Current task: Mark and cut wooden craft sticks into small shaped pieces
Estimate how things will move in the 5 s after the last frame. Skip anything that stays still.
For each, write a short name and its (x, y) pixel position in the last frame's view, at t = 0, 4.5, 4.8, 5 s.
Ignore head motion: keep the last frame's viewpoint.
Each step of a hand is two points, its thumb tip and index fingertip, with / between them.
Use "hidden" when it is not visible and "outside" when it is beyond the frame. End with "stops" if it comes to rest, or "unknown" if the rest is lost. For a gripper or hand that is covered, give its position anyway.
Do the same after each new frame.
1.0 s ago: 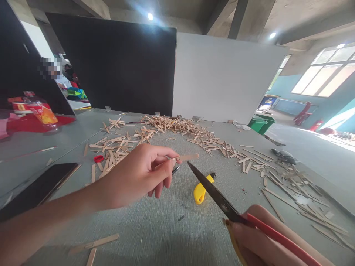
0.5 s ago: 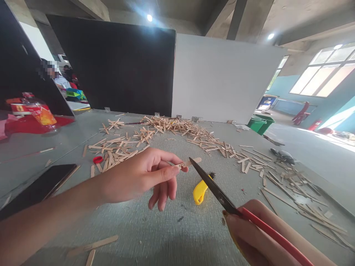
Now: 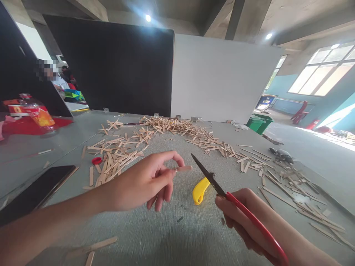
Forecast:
scissors with red and yellow handles: (230, 203) hidden hidden (222, 212)
wooden craft stick, trimmed short: (182, 169) (175, 170) (174, 169) (167, 161)
left hand: (178, 173)/(183, 174) (178, 168)/(180, 178) (181, 162)/(179, 176) (173, 149)/(173, 150)

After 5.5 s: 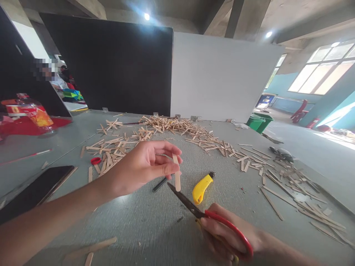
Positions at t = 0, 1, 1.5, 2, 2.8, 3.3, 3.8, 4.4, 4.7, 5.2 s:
left hand: (184, 166)/(183, 158) (182, 175)/(186, 175) (185, 175)/(189, 174) (185, 171)/(181, 178) (183, 168)/(187, 166) (183, 169)/(185, 168) (183, 172)/(180, 181) (184, 174)/(177, 185) (182, 169)/(181, 177) (183, 165)/(165, 182)

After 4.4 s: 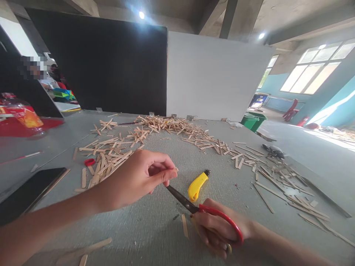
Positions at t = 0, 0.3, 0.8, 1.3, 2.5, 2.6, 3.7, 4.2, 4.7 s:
scissors with red and yellow handles: (203, 216) (203, 216) (203, 215) (203, 215) (201, 211) (201, 212) (202, 222) (211, 214) (211, 214)
wooden craft stick, trimmed short: (175, 170) (174, 167) hidden hidden (175, 182) stops
left hand: (178, 172)/(172, 183) (176, 168)/(175, 175) (177, 163)/(159, 181) (174, 164)/(172, 180) (160, 153)/(157, 158) (160, 153)/(158, 159) (162, 181)/(166, 183) (161, 181)/(164, 183) (187, 230)/(185, 216)
right hand: (190, 217)/(210, 247) (190, 215)/(211, 247) (190, 217)/(209, 246) (190, 214)/(210, 246) (193, 219)/(207, 240) (194, 219)/(208, 240) (217, 240)/(225, 237) unknown

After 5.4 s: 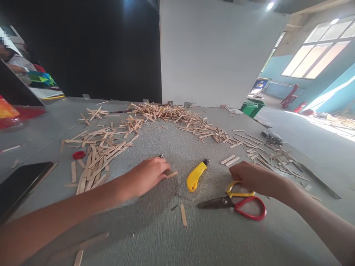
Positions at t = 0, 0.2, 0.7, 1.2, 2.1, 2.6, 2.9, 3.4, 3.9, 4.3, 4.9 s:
scissors with red and yellow handles: (235, 203) (241, 201) (255, 194) stops
yellow utility knife: (196, 175) (196, 175) (196, 175) (196, 175) (224, 155) (228, 156) stops
black pen: (160, 157) (160, 157) (160, 157) (160, 157) (160, 157) (160, 157) (160, 157) (152, 167) (137, 150) (132, 146) (133, 144)
wooden craft stick: (228, 160) (228, 160) hidden hidden hidden hidden hidden (206, 168) (129, 230) (175, 138) (176, 152)
left hand: (167, 174)/(170, 179) (171, 180)/(172, 187) (172, 218)/(184, 225) (159, 219)/(161, 232) unknown

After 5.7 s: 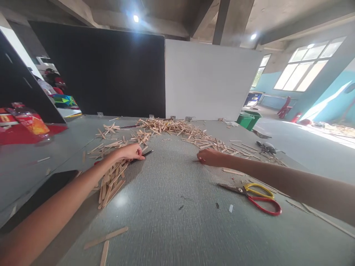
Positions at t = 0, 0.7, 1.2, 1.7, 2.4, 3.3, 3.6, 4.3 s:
black pen: (142, 156) (139, 151) (149, 153) (151, 159) (155, 156) (205, 187) (210, 184) (209, 182)
wooden craft stick: (196, 160) (178, 182) (159, 206) (169, 191) (181, 175) (186, 183) (185, 181) (184, 167)
left hand: (146, 156)/(146, 154) (143, 150)/(142, 148) (152, 155)/(151, 152) (161, 155)/(161, 151) (159, 160)/(159, 155) (169, 185)/(175, 190) (171, 181)/(174, 186) (177, 169)/(175, 173)

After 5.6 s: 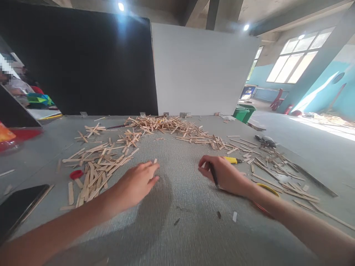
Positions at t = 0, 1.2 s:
black pen: (214, 174) (213, 195)
left hand: (159, 176)/(162, 171) (162, 193)/(167, 185)
right hand: (203, 169)/(204, 172) (201, 190)/(205, 190)

